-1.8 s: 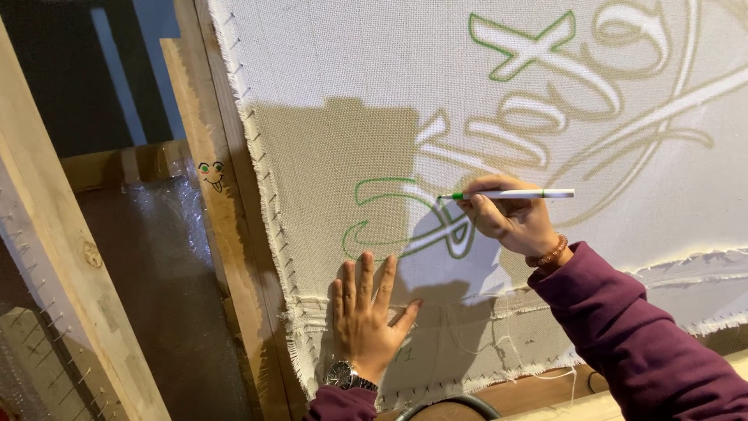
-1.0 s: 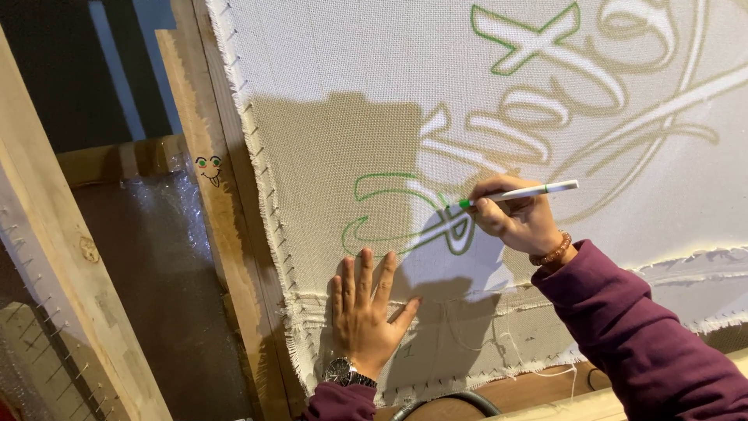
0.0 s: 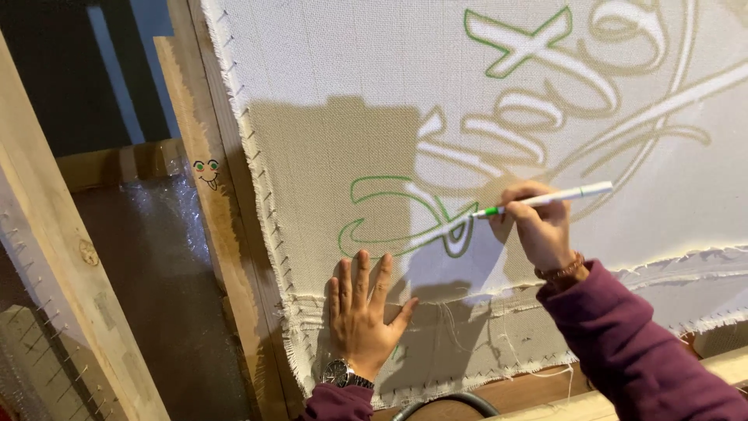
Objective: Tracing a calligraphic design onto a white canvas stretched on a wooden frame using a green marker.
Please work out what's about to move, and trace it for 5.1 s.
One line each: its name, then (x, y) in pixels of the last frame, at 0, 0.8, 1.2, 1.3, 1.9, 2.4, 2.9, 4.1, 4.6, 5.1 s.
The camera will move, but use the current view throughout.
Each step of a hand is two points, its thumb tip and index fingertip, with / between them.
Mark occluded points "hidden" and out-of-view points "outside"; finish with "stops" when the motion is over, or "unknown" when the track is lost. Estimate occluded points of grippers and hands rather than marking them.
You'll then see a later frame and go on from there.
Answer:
white and green marker: (542, 200) (513, 269) (501, 271) (499, 271) (477, 268) (502, 278) (520, 290) (473, 264) (445, 236) (442, 228)
left hand: (415, 301)/(383, 257) (410, 303)/(384, 261) (397, 285)/(375, 243) (394, 282)/(372, 240) (388, 279)/(363, 233) (385, 275)/(344, 229) (389, 277)/(329, 228) stops
right hand: (505, 203)/(500, 205) (493, 251)/(485, 239) (476, 252)/(468, 242) (475, 254)/(468, 243) (458, 255)/(454, 241) (480, 263)/(479, 248) (500, 272)/(497, 258) (449, 248)/(452, 232) (429, 217)/(431, 202) (429, 206)/(428, 194)

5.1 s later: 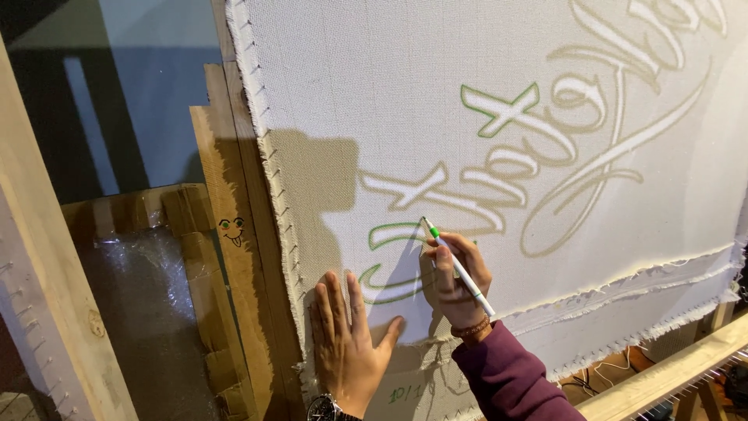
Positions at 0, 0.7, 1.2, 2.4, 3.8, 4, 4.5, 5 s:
white and green marker: (459, 268) (460, 271) (463, 275) (479, 281) (499, 278) (501, 278) (511, 277) (520, 274)
right hand: (445, 248)/(442, 236) (442, 251)/(439, 242) (446, 256)/(442, 246) (460, 262)/(458, 252) (485, 258)/(479, 249) (487, 258)/(482, 249) (496, 256)/(491, 249) (507, 254)/(502, 245)

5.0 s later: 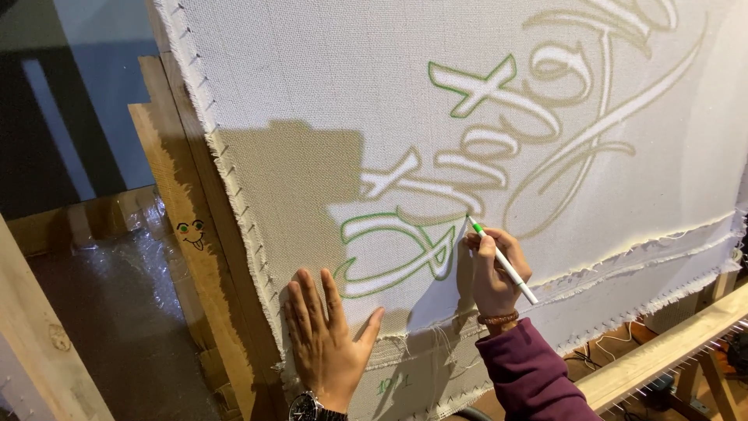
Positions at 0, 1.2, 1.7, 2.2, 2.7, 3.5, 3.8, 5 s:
white and green marker: (503, 260) (529, 279) (491, 283) (450, 261) (440, 255) (441, 256) (445, 259) (463, 263)
left hand: (385, 314)/(320, 272) (385, 315)/(319, 274) (397, 291)/(334, 247) (380, 275)/(318, 235) stops
right hand: (489, 240)/(483, 230) (514, 256)/(509, 247) (468, 266)/(468, 250) (428, 239)/(427, 228) (421, 235)/(418, 224) (421, 236)/(418, 228) (426, 240)/(423, 230) (442, 239)/(439, 230)

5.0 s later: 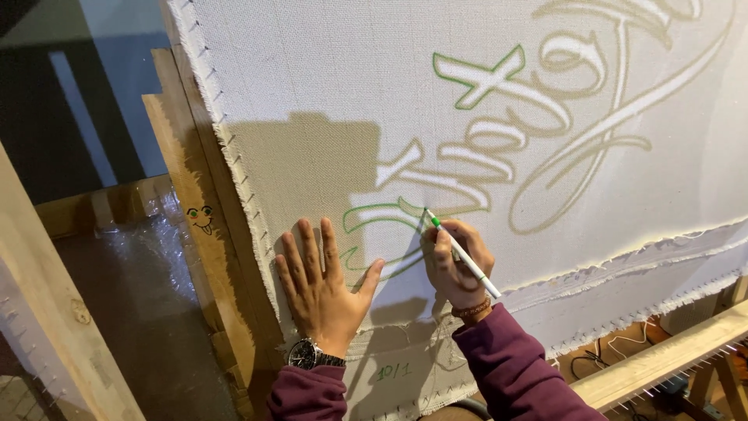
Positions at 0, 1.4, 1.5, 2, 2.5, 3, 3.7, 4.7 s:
white and green marker: (463, 254) (486, 251) (488, 250) (497, 249) (505, 250) (483, 268) (437, 248) (447, 253)
right hand: (443, 229)/(441, 221) (468, 231)/(466, 221) (469, 230)/(467, 221) (480, 228)/(478, 220) (489, 229)/(486, 218) (457, 249)/(459, 235) (418, 226)/(416, 215) (428, 230)/(426, 221)

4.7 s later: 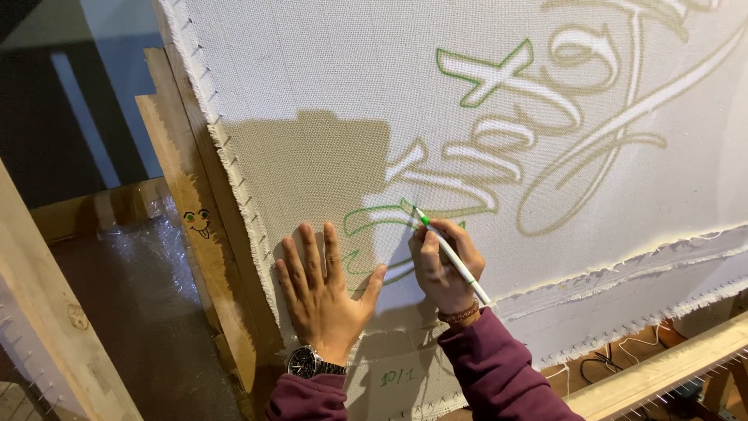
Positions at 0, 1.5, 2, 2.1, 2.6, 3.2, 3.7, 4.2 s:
white and green marker: (452, 256) (485, 256) (500, 253) (503, 253) (514, 252) (516, 261) (509, 258) (507, 258)
right hand: (432, 232)/(430, 223) (467, 234)/(465, 224) (480, 232)/(478, 221) (483, 231)/(482, 221) (495, 228)/(494, 219) (498, 236)/(500, 220) (490, 233)/(490, 219) (487, 234)/(487, 220)

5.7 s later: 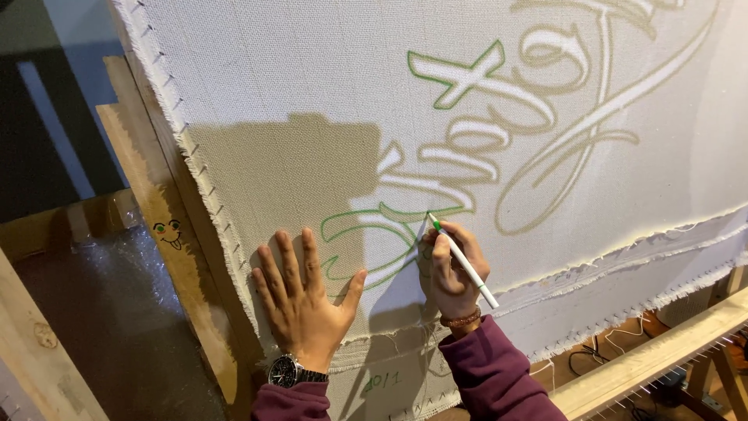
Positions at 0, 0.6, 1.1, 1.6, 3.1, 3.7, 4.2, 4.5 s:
white and green marker: (463, 260) (459, 275) (450, 306) (474, 286) (406, 233) (395, 237) (402, 229) (399, 235)
left hand: (366, 275)/(302, 233) (365, 276)/(302, 232) (380, 286)/(323, 243) (369, 296)/(355, 276) (331, 287)/(308, 257) stops
right hand: (444, 238)/(441, 224) (432, 256)/(431, 238) (419, 285)/(416, 266) (444, 274)/(451, 262) (380, 215)/(382, 204) (369, 223)/(369, 209) (376, 215)/(376, 202) (374, 219)/(372, 209)

